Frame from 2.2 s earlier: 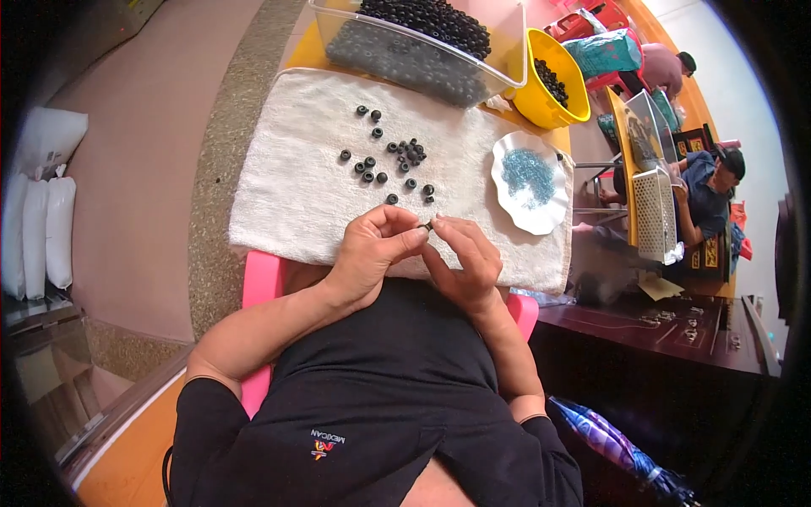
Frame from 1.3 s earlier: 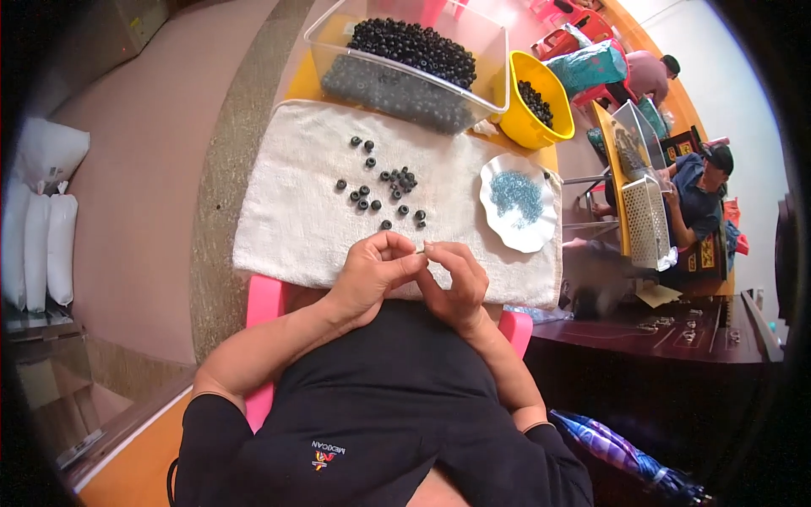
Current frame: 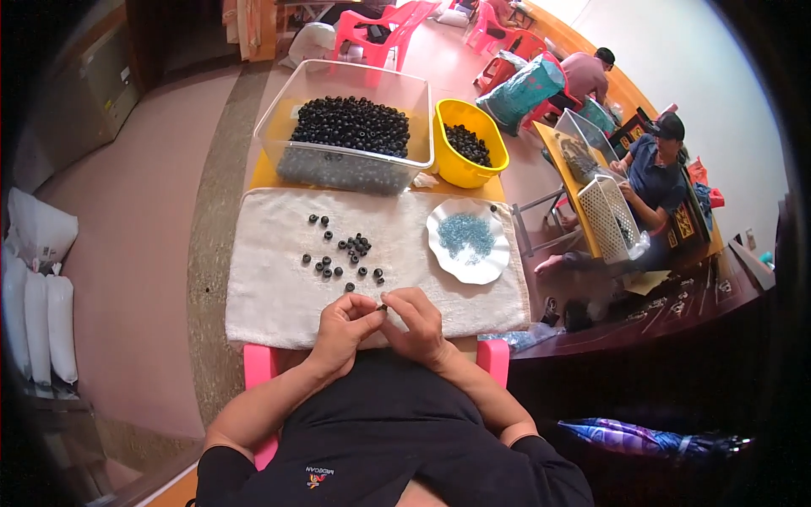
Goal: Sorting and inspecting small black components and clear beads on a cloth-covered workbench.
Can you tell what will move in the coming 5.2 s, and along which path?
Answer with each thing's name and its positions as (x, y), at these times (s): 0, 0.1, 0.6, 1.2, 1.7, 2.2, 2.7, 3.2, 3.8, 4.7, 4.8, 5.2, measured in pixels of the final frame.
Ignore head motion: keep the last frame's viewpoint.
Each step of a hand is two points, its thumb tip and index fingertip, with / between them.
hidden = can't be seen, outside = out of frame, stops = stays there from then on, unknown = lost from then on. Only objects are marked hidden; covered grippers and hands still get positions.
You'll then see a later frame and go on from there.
round black bead: (378, 273) (378, 273) (378, 273) (378, 273) (378, 273) (380, 272) (381, 278) hidden hidden (382, 312) stops
right hand: (384, 314)/(387, 296) (383, 315)/(386, 297) (455, 237)/(461, 228) (471, 180)/(470, 170) (390, 278)/(384, 265) (387, 281)/(387, 267) (390, 286)/(382, 269) (383, 310)/(378, 294) (386, 312)/(382, 302) (453, 273)/(452, 266) (469, 262)/(467, 255) (463, 260)/(461, 256)

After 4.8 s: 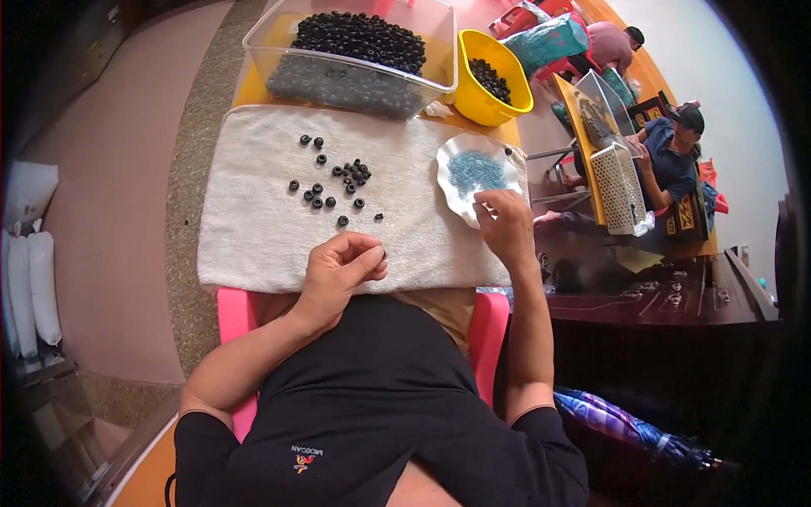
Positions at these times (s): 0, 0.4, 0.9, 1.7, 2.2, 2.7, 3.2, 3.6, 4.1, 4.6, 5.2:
right hand: (480, 206)/(479, 198) (472, 203)/(470, 198) (476, 210)/(479, 205) (455, 225)/(455, 219) (398, 264)/(398, 261) (395, 266)/(393, 257) (385, 261)/(387, 245) (395, 248)/(395, 237) (386, 221)/(387, 214) (391, 231)/(382, 220) (384, 231)/(378, 227)

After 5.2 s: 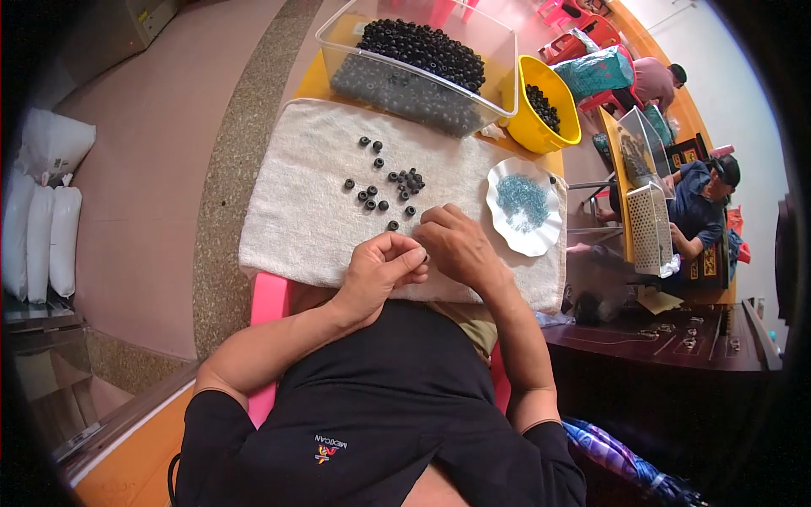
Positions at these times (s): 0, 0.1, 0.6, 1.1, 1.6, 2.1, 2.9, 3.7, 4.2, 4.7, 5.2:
round black bead: (426, 258) (426, 258) (425, 257) (424, 256) (428, 254) hidden hidden (428, 254) (428, 256) (428, 259) (541, 161)
right hand: (429, 242)/(424, 236) (428, 243)/(422, 238) (427, 243)/(422, 234) (432, 242)/(425, 234) (437, 254)/(432, 250) (431, 256)/(430, 252) (427, 257)/(428, 244) (424, 260)/(449, 231) (424, 262)/(440, 237) (425, 265)/(435, 242) (557, 165)/(567, 156)

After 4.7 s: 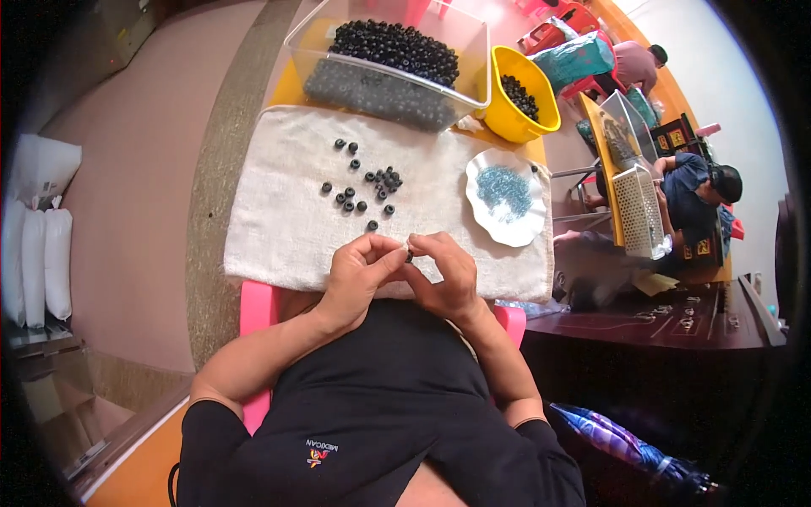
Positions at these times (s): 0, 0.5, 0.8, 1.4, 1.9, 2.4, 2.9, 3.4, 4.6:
round black bead: (409, 256) (518, 149) (564, 103) hidden hidden hidden hidden hidden hidden
round black bead: hidden hidden hidden hidden hidden hidden hidden (417, 211) (411, 250)
left hand: (399, 253)/(401, 249) (402, 256)/(402, 254) (402, 260)/(402, 257) (429, 437)/(404, 438) outside (441, 419)/(452, 420) (452, 358)/(456, 352) (410, 264)/(408, 248) (407, 251)/(404, 247)
right hand: (408, 262)/(415, 238) (535, 152)/(544, 142) (557, 106)/(566, 96) (550, 102)/(555, 97) (519, 117)/(522, 110) (404, 180)/(399, 169) (381, 188)/(369, 173) (419, 216)/(415, 205) (409, 265)/(414, 246)

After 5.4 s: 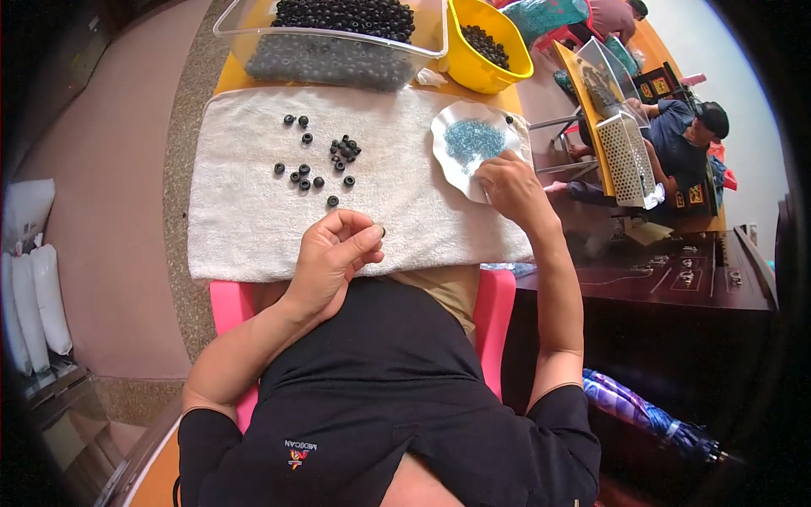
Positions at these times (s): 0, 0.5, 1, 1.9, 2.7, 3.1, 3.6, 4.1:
round black bead: (380, 229) (382, 231) (384, 229) hidden (387, 227) (394, 234) stops
right hand: (488, 180)/(483, 177) (481, 180)/(480, 178) (494, 172)/(486, 163) (398, 232)/(395, 238) (386, 187)/(379, 179) (359, 185)/(354, 168) (345, 178)/(350, 158) (340, 175)/(345, 167)

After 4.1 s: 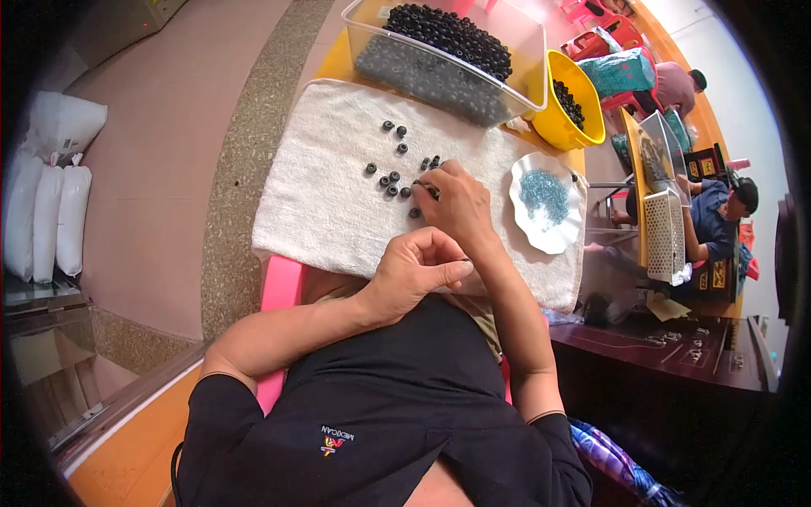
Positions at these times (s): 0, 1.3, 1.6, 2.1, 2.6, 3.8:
small black plastic insert: (417, 184) (454, 185) (458, 192) (462, 201) (465, 203) (457, 222)
left hand: (465, 267)/(460, 258) (462, 267)/(458, 259) (460, 262)/(455, 256) (459, 260)/(453, 253) (458, 259)/(453, 253) (456, 257)/(460, 233)
right hand: (421, 191)/(426, 184) (457, 192)/(459, 184) (460, 200)/(463, 191) (466, 208)/(466, 202) (469, 208)/(466, 199) (458, 232)/(460, 223)

